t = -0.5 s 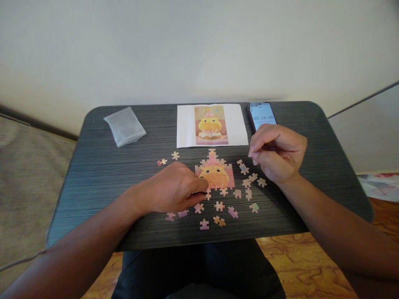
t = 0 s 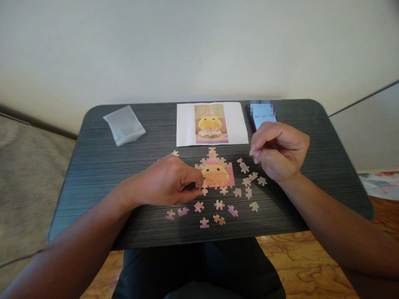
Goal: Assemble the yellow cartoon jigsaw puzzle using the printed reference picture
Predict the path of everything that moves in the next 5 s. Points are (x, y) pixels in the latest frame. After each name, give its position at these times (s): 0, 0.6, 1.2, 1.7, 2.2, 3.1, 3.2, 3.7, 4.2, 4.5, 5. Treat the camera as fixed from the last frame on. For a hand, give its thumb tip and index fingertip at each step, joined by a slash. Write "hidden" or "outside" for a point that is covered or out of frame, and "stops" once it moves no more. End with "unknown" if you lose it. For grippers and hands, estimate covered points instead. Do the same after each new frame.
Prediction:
peach-pink jigsaw piece: (204, 191) (188, 167) (185, 166) stops
pinkish corner jigsaw piece: (238, 192) (238, 192) (238, 192) (238, 192) (238, 192) (238, 192) (238, 192) (237, 193) (232, 186) (230, 167) (231, 159)
left hand: (200, 190)/(199, 192) (184, 170)/(184, 170) (180, 168)/(183, 166) (174, 159)/(176, 156) (171, 152)/(173, 148) (168, 152)/(170, 149) (170, 153)/(169, 149) stops

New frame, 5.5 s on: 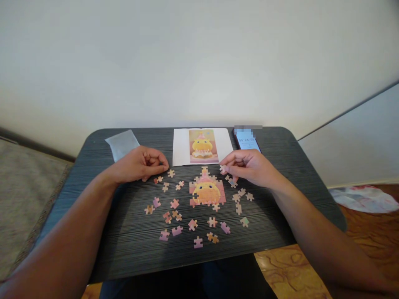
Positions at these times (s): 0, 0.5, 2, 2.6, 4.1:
pinkish corner jigsaw piece: (223, 169) (223, 168) (199, 173) (191, 169) (191, 169)
left hand: (168, 168)/(166, 170) (169, 168)/(166, 170) (197, 178)/(200, 171) (190, 171)/(190, 165) (191, 171)/(191, 166)
right hand: (224, 168)/(222, 165) (222, 169)/(221, 165) (213, 169)/(218, 163) (224, 165)/(224, 164) (225, 165)/(225, 165)

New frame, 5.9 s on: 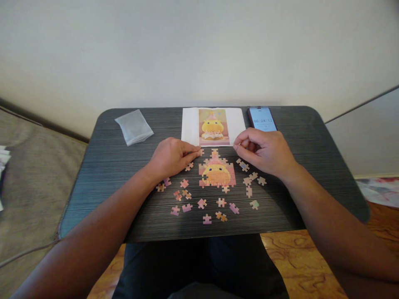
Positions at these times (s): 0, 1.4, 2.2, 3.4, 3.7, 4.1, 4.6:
right hand: (238, 148)/(237, 148) (239, 152)/(238, 151) (239, 152)/(237, 150) (242, 155)/(242, 155) (251, 176)/(258, 176) (248, 194)/(258, 193) (252, 189)/(253, 185)

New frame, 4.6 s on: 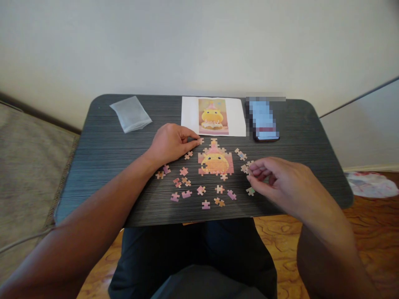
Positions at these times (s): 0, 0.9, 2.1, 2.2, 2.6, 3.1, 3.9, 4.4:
pinkish-tan edge jigsaw piece: (249, 176) (204, 140) stops
right hand: (249, 176)/(250, 172) (208, 142)/(206, 142) (210, 131)/(207, 133) (212, 131)/(209, 133) (218, 133)/(215, 136) (218, 140)/(215, 139) stops

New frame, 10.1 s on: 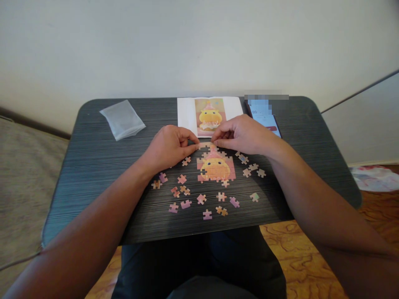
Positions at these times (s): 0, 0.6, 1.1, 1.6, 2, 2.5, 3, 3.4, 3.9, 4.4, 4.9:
left hand: (199, 147)/(199, 147) (195, 147)/(198, 145) (187, 144)/(193, 140) (178, 137)/(184, 135) (175, 148)/(179, 146) (175, 159)/(178, 152) (175, 157)/(177, 152) (175, 161)/(176, 156) (175, 158)/(177, 155) (175, 155)/(177, 153) (173, 151)/(174, 146)
right hand: (218, 144)/(213, 145) (221, 134)/(219, 134) (248, 151)/(246, 149) (264, 171)/(261, 165) (264, 171)/(263, 168) (267, 167)/(265, 167) (266, 168)/(263, 167) (266, 167)/(263, 167) (268, 167)/(265, 166) stops

